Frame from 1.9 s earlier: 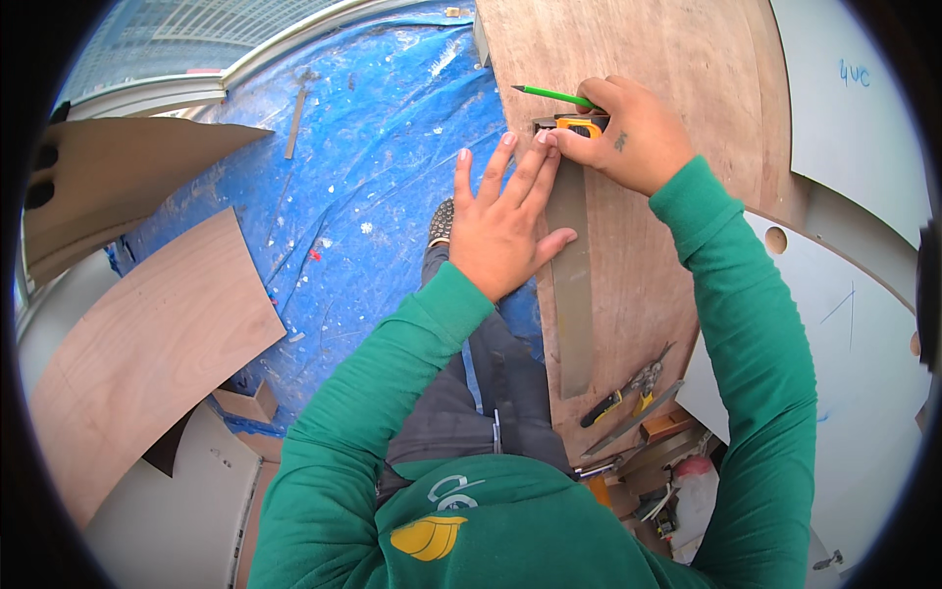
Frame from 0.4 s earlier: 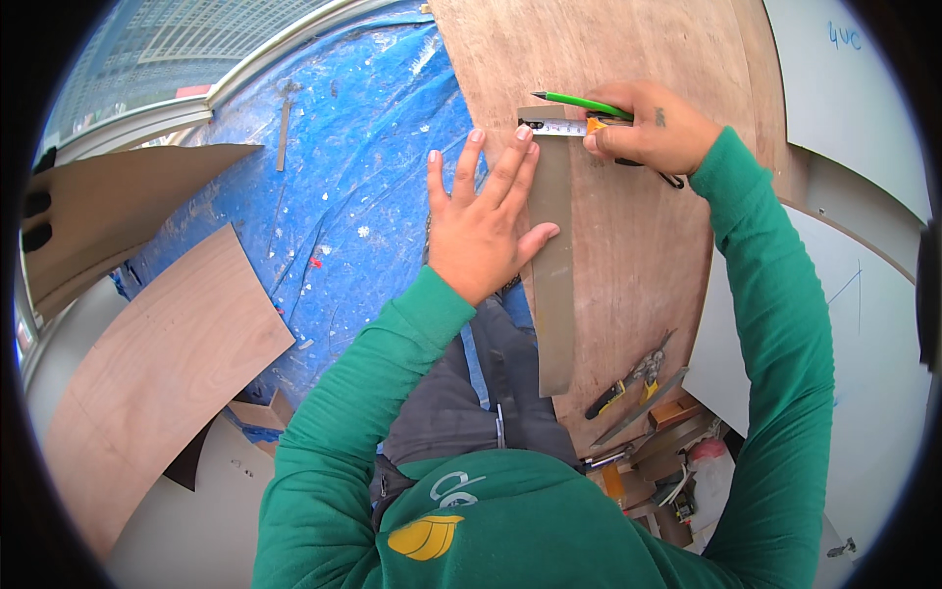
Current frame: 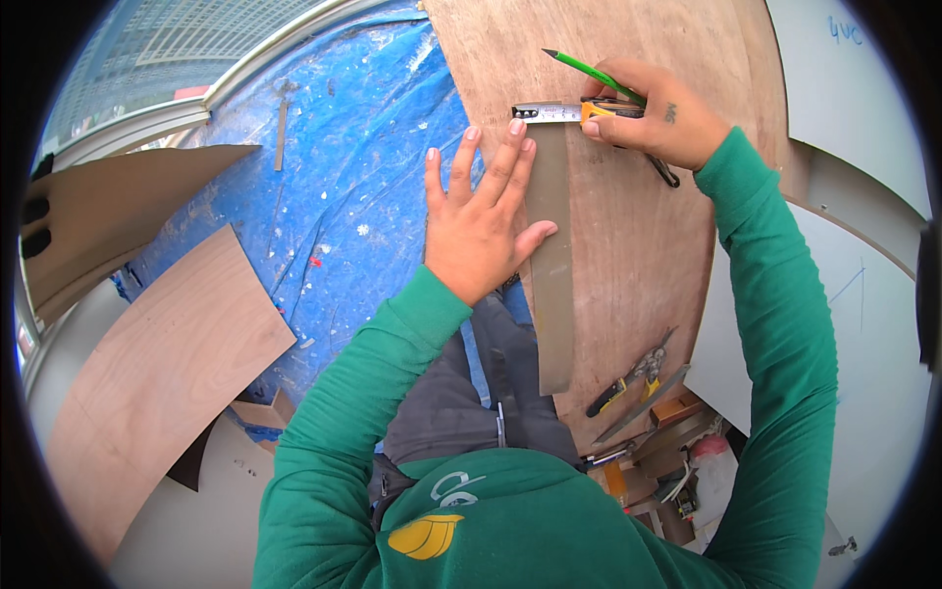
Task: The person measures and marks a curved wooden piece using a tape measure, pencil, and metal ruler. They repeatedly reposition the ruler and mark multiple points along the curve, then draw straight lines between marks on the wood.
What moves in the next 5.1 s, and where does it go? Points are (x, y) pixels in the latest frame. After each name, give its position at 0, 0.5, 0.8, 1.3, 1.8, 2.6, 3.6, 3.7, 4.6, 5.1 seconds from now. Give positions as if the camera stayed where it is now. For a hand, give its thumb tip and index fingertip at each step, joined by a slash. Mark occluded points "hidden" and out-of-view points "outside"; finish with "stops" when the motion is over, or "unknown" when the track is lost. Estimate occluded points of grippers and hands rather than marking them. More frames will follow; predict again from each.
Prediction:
green pencil: (592, 72) (577, 93) (573, 91) (578, 77) (688, 190) (681, 154) (646, 135) (648, 132) (724, 193) (760, 232)
gray-brown laminate strip: (552, 255) (551, 254) (551, 255) (551, 254) (551, 251) (551, 249) (552, 246) (553, 245) (555, 235) (549, 230)
left hand: (543, 232)/(532, 143) (542, 232)/(530, 144) (544, 234)/(530, 146) (545, 234)/(526, 137) (541, 236)/(524, 137) (540, 238)/(522, 136) (538, 241)/(526, 136) (537, 241)/(521, 128) (533, 236)/(502, 104) (531, 234)/(507, 110)
right hand: (587, 125)/(589, 103) (593, 125)/(587, 95) (596, 123)/(591, 95) (597, 110)/(594, 76) (697, 222)/(657, 165) (646, 133)/(648, 96) (617, 136)/(609, 88) (615, 134)/(610, 84) unknown

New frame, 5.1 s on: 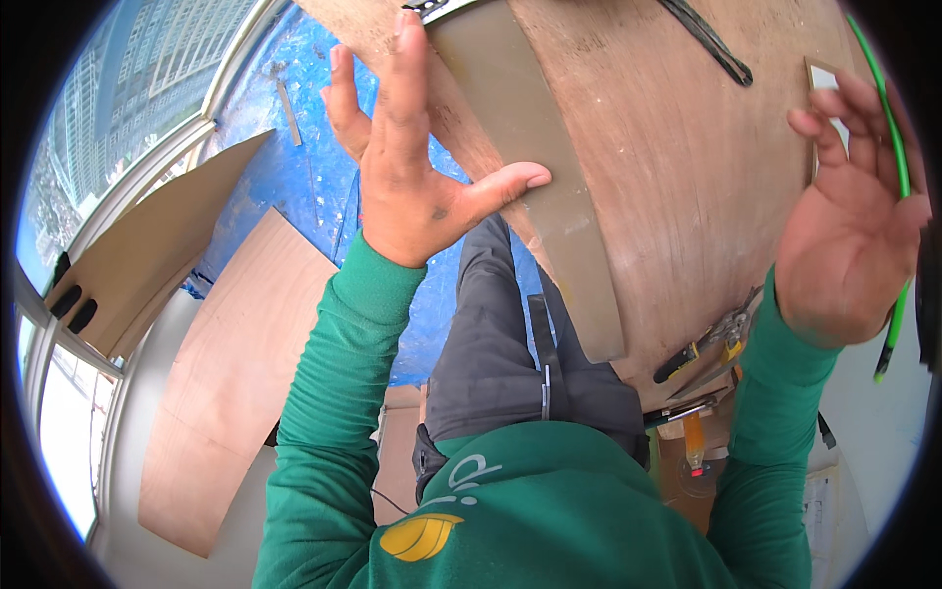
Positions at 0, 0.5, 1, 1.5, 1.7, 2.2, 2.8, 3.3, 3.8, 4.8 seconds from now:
green pencil: (902, 199) (648, 162) (631, 111) (627, 104) (629, 103) (625, 102) (627, 99) (629, 102) stops
gray-brown laminate strip: (548, 177) (560, 194) (560, 197) (556, 194) (557, 195) (558, 196) (558, 195) hidden hidden (559, 194)
left hand: (539, 176)/(401, 24) (554, 183)/(467, 37) (556, 186)/(472, 40) (560, 183)/(463, 42) (555, 185)/(471, 39) stops
right hand: (860, 174)/(848, 89) (570, 113)/(570, 81) (543, 63)/(547, 38) (532, 58)/(540, 34) (530, 57)/(538, 32) (532, 54)/(534, 31) (532, 53)/(535, 30) (533, 55)/(536, 32) stops

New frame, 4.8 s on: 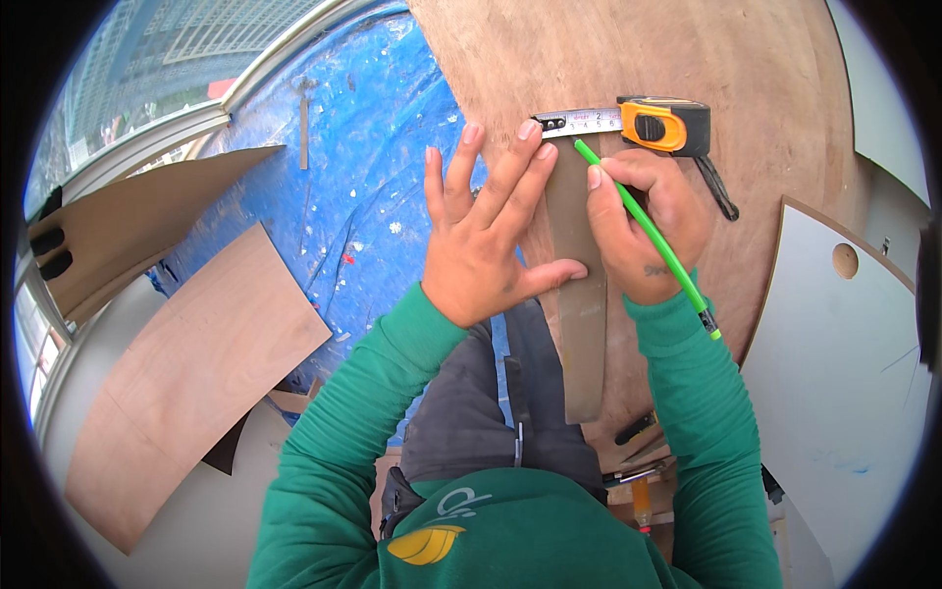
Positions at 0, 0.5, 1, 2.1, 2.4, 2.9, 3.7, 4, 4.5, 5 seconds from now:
yellow and black tape measure: (664, 127) (664, 127) (664, 127) (664, 127) (664, 127) (664, 127) (656, 109) (717, 58) stops
green pencil: (651, 231) (648, 232) (648, 232) (650, 242) (650, 236) (678, 262) (706, 168) (756, 111) (743, 105) (793, 460)
right hand: (590, 177)/(605, 166) (588, 177)/(604, 167) (588, 178)/(604, 165) (589, 184)/(604, 174) (589, 178)/(603, 168) (622, 202)/(638, 187) (655, 128)/(673, 72) (704, 73)/(726, 33) (698, 74)/(747, 23) (807, 415)/(794, 402)

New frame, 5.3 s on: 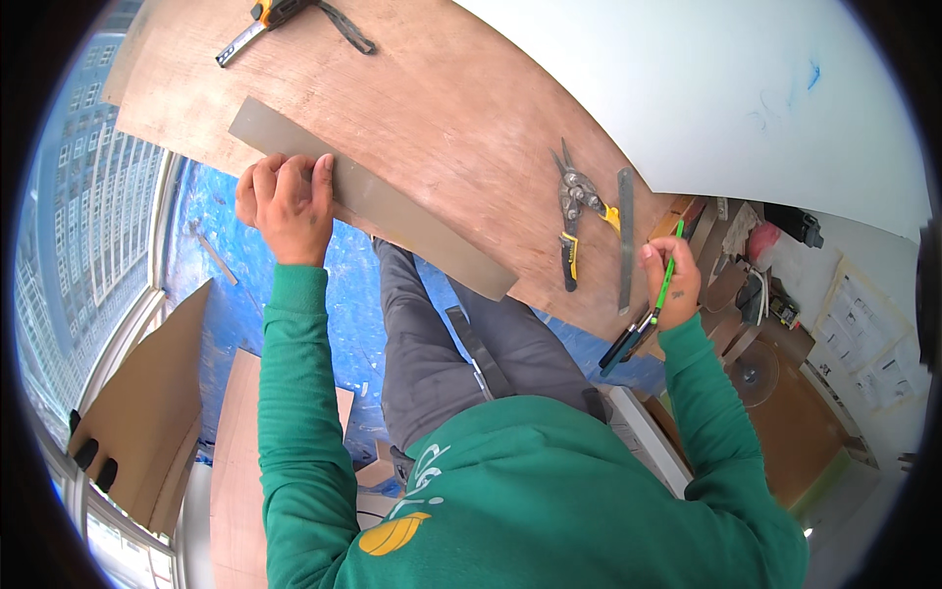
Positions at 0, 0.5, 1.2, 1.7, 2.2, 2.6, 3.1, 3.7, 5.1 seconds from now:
yellow and black tape measure: (280, 9) (280, 9) (282, 7) (350, 6) (433, 122) stops
green pencil: (668, 274) (644, 298) (318, 27) (415, 3) (474, 108) (472, 107) (502, 108) (498, 193) (494, 203)
gray-brown laminate strip: (374, 199) (374, 205) (375, 186) (338, 133) (324, 118) (323, 116) (333, 121) (348, 136) (355, 135)
left hand: (328, 163)/(306, 160) (364, 215)/(311, 163) (434, 236)/(377, 183) (375, 156)/(309, 109) (333, 134)/(307, 110) (384, 172)/(302, 111) (386, 174)/(351, 119) (385, 177)/(352, 123) (387, 182)/(372, 160)
right hand: (645, 247)/(648, 249) (632, 276)/(632, 268) (303, 7)/outside (371, 35)/outside (479, 119)/(424, 105) (475, 118)/(420, 105) (474, 119)/(451, 71) (461, 199)/(448, 177) (447, 194)/(431, 185)

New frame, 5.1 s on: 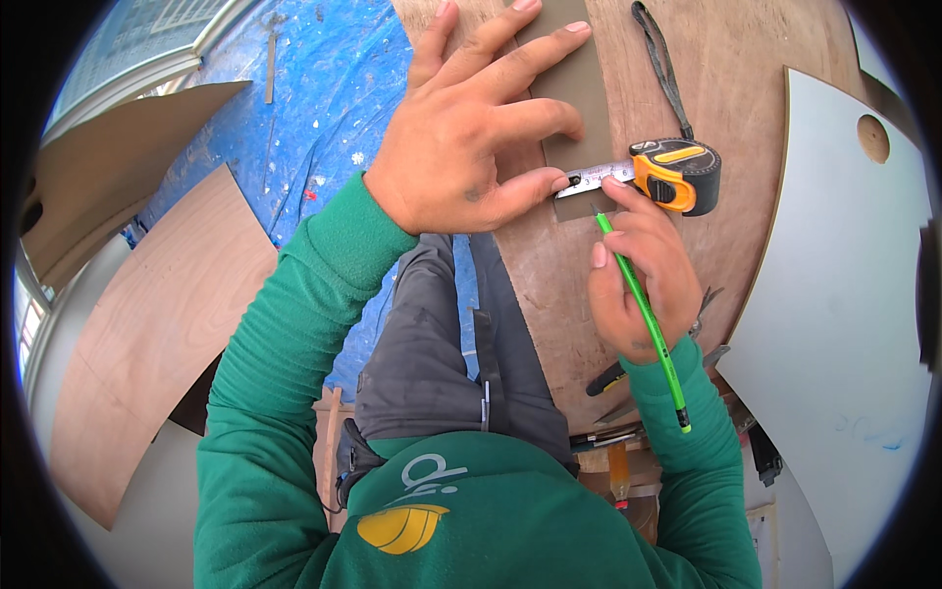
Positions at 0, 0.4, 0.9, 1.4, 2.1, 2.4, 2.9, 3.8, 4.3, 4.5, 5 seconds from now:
yellow and black tape measure: (674, 175) (677, 179) (669, 197) (663, 197) (679, 185) stops
green pencil: (648, 315) (732, 311) (697, 278) (687, 274) (735, 295) (661, 331) (661, 295) (657, 293) stops
gray-brown laminate strip: (571, 85) (575, 86) (578, 88) (570, 73) (571, 73) (570, 73) (574, 84) (578, 118) (579, 136) stops
left hand: (554, 171)/(561, 131) (555, 177)/(559, 138) (551, 186)/(555, 133) (557, 187)/(560, 120) (563, 185)/(566, 117) stops
right hand: (600, 246)/(609, 233) (659, 217)/(683, 190) (653, 214)/(665, 188) (654, 214)/(663, 186) (683, 229)/(702, 193) (612, 278)/(619, 252) (596, 233)/(611, 219) stops

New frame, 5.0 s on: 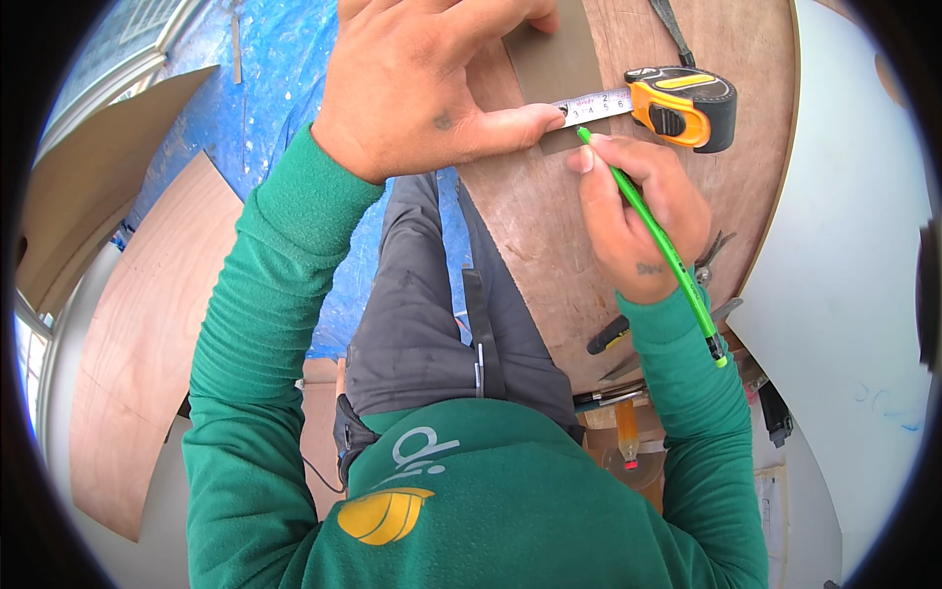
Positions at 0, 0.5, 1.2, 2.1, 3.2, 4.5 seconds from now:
yellow and black tape measure: (681, 109) (681, 109) (676, 78) (696, 405) (695, 339) (695, 339)
green pencil: (658, 239) (675, 247) (735, 152) (683, 433) (613, 361) (631, 342)
gray-brown laminate strip: (553, 56) (550, 50) outside outside outside outside
metal ruler: (726, 309) (726, 309) (726, 309) (726, 309) (696, 353) (841, 241)
left hand: (536, 105)/(525, 29) (535, 109)/(523, 29) (517, 30)/(533, 17) (472, 21)/outside (489, 42)/outside outside
right hand: (581, 162)/(593, 149) (598, 174)/(611, 157) (655, 102)/(689, 38) (691, 390)/(699, 394) (614, 341)/(636, 337) (612, 288)/(651, 263)

